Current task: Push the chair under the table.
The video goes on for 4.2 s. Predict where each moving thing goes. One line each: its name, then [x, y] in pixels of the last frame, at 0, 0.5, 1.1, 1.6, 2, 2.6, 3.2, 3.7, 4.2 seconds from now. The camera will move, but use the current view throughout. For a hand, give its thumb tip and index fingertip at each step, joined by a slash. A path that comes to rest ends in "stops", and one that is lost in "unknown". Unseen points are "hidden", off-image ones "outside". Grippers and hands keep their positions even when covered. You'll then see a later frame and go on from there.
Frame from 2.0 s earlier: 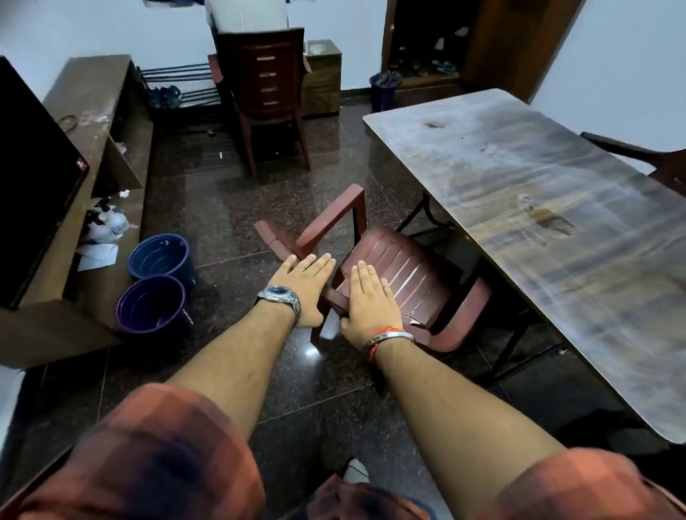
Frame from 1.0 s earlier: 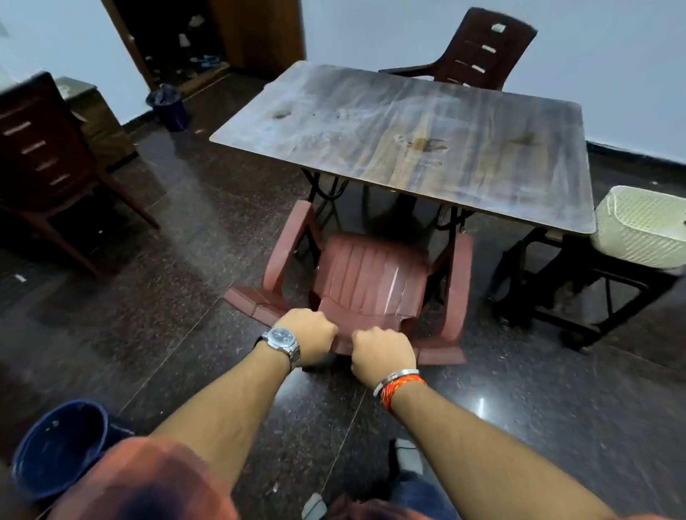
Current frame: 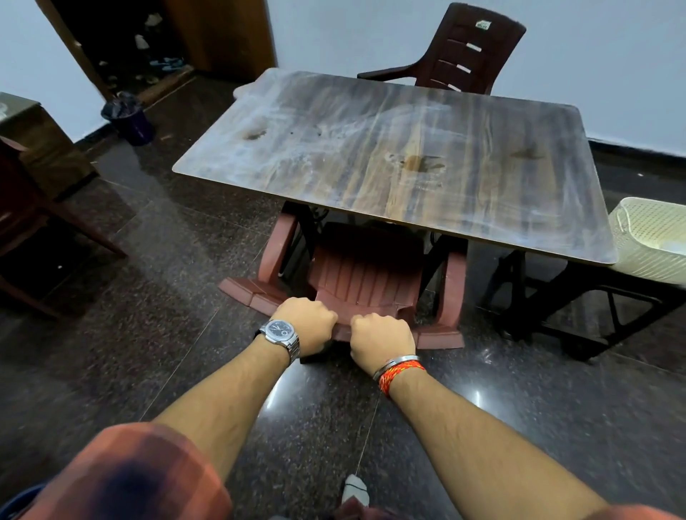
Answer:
reddish-brown plastic armchair: [359, 295] [353, 279] [347, 272] [348, 275] [323, 266] stops
left hand: [327, 327]/[321, 324] [319, 304]/[316, 299] [317, 299]/[315, 295] [315, 300]/[317, 295] [242, 242]/[246, 228] [121, 164]/[117, 147] [143, 88]/[146, 80] [206, 47]/[214, 42] [276, 25]/[288, 13]
right hand: [358, 328]/[359, 324] [348, 302]/[351, 298] [349, 300]/[353, 295] [349, 308]/[354, 298] [257, 256]/[281, 232] [152, 169]/[167, 150] [163, 97]/[180, 87] [215, 57]/[233, 51] [278, 31]/[294, 30]

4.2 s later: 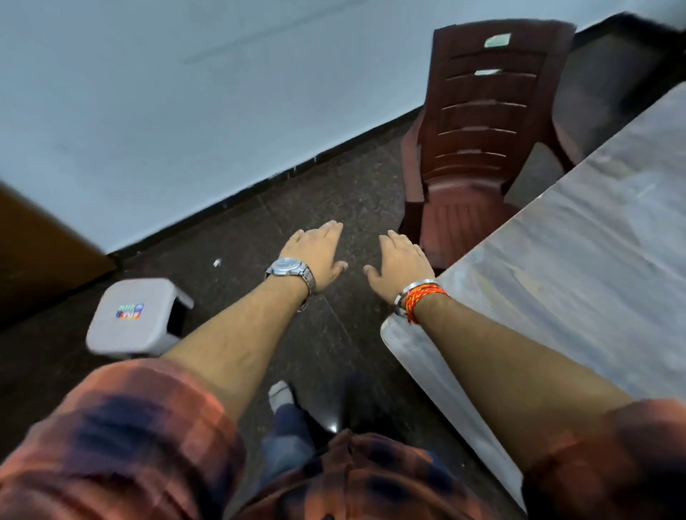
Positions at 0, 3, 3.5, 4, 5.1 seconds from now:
dark brown plastic armchair: [477, 155] [466, 103] [463, 105] [467, 113] [473, 114]
left hand: [346, 258]/[339, 217] [450, 55]/[450, 45] [436, 77]/[433, 69] [449, 80]/[446, 73] [471, 81]/[493, 53]

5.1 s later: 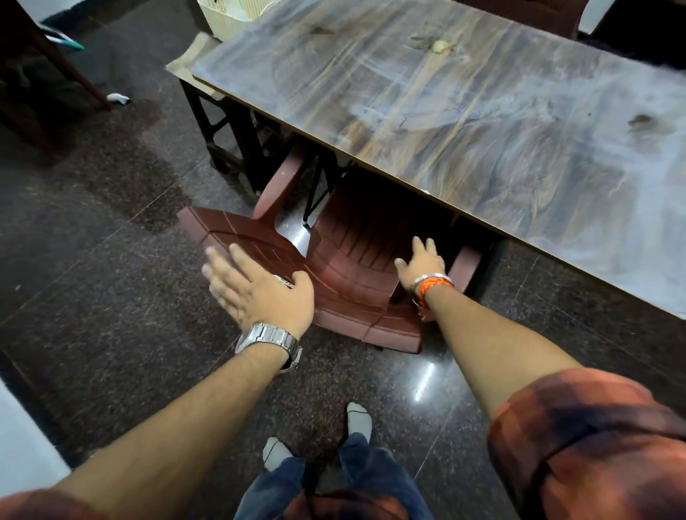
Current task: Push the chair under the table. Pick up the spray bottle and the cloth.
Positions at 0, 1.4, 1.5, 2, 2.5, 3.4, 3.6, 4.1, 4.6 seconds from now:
dark brown plastic armchair: [334, 268] [280, 236] [273, 231] [431, 310] stops
red and white checkered cloth: hidden hidden hidden hidden [262, 27] [262, 27] [262, 27] [257, 15] outside
left hand: [296, 274]/[231, 245] [236, 275]/[250, 261] [232, 274]/[252, 255] [162, 113]/[166, 75] [125, 33]/outside outside outside [221, 2]/outside outside
right hand: [396, 260]/[416, 239] [259, 301]/[282, 288] [221, 297]/[245, 277] [173, 117]/[203, 96] [127, 37]/[154, 16] outside outside [241, 27]/[255, 36] outside

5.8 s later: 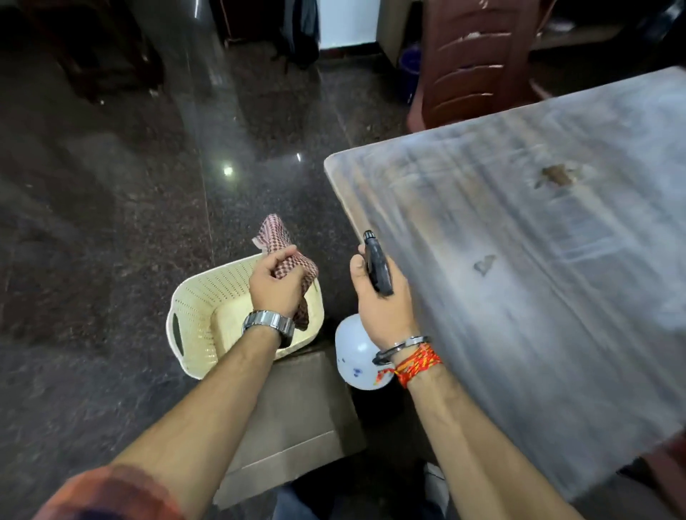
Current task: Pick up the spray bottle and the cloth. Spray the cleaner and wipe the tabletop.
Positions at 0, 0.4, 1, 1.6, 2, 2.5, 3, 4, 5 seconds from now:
white spray bottle with black nozzle: [367, 332] [550, 372] [626, 357] [625, 319] [624, 317] [636, 300] [562, 261] [593, 226] [659, 273]
red and white checkered cloth: [285, 257] [433, 286] [501, 327] [503, 320] [551, 315] [520, 270] [402, 214] [503, 138] [558, 224]
left hand: [302, 269]/[298, 248] [464, 306]/[429, 258] [526, 351]/[485, 304] [542, 341]/[485, 305] [555, 315]/[548, 296] [547, 293]/[519, 259] [437, 227]/[409, 208] [534, 151]/[516, 134] [600, 250]/[578, 219]
right hand: [354, 255]/[354, 258] [546, 300]/[540, 289] [623, 288]/[618, 287] [614, 247]/[607, 255] [614, 243]/[604, 248] [616, 240]/[614, 236] [539, 206]/[535, 203] [589, 180]/[584, 174] [641, 214]/[635, 216]

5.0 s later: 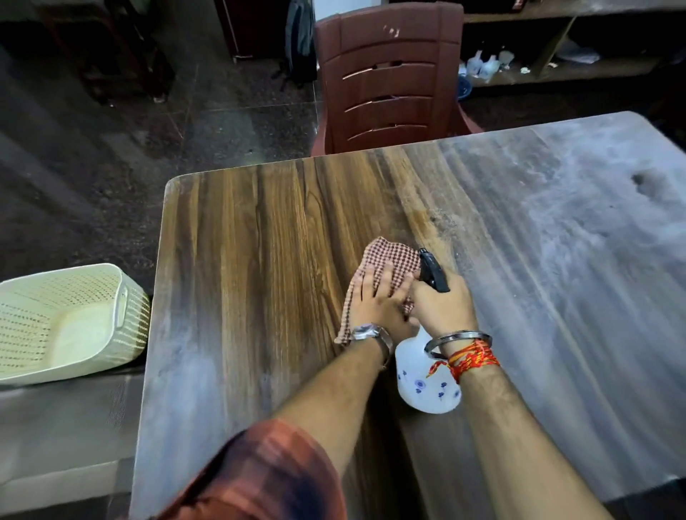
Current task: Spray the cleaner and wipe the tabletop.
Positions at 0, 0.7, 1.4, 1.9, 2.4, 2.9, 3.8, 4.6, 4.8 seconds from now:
white spray bottle with black nozzle: [428, 359] [345, 451] outside outside outside [383, 518] [392, 428] outside outside
red and white checkered cloth: [381, 279] [206, 358] [152, 478] outside [291, 514] [181, 385] [245, 266] [480, 428] [429, 452]
left hand: [415, 316]/[407, 275] [251, 369]/[226, 338] [197, 496]/[165, 453] outside outside/[312, 476] [234, 381]/[199, 360] [281, 274]/[265, 252] [530, 459]/[503, 408] [480, 473]/[443, 426]
right hand: [415, 284]/[413, 285] [323, 363]/[323, 363] outside/[298, 519] outside outside [346, 415]/[344, 415] [387, 337]/[386, 346] outside outside

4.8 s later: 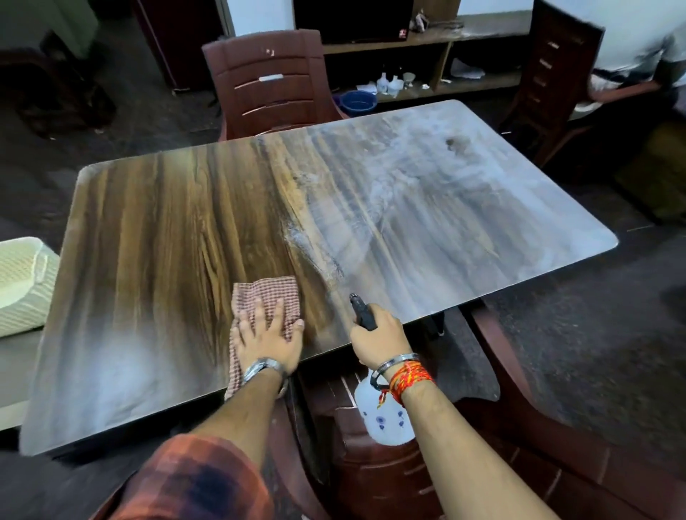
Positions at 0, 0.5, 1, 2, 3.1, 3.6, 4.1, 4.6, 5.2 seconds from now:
white spray bottle with black nozzle: [384, 395] [395, 391] [501, 373] [567, 284] [516, 220] [462, 202] [432, 188] [455, 178] [522, 163]
red and white checkered cloth: [264, 313] [246, 322] [359, 312] [417, 282] [430, 275] [351, 267] [305, 238] [337, 199] [443, 269]
left hand: [299, 322]/[279, 299] [284, 324]/[259, 308] [393, 316]/[368, 297] [444, 277]/[419, 263] [446, 256]/[418, 260] [363, 240]/[336, 251] [321, 215]/[295, 222] [355, 183]/[334, 182] [439, 241]/[421, 263]
right hand: [354, 325]/[357, 329] [373, 326]/[371, 326] [471, 309]/[467, 307] [529, 240]/[529, 242] [476, 198]/[470, 201] [420, 187]/[424, 185] [392, 170]/[390, 174] [417, 161]/[414, 164] [487, 156]/[492, 152]

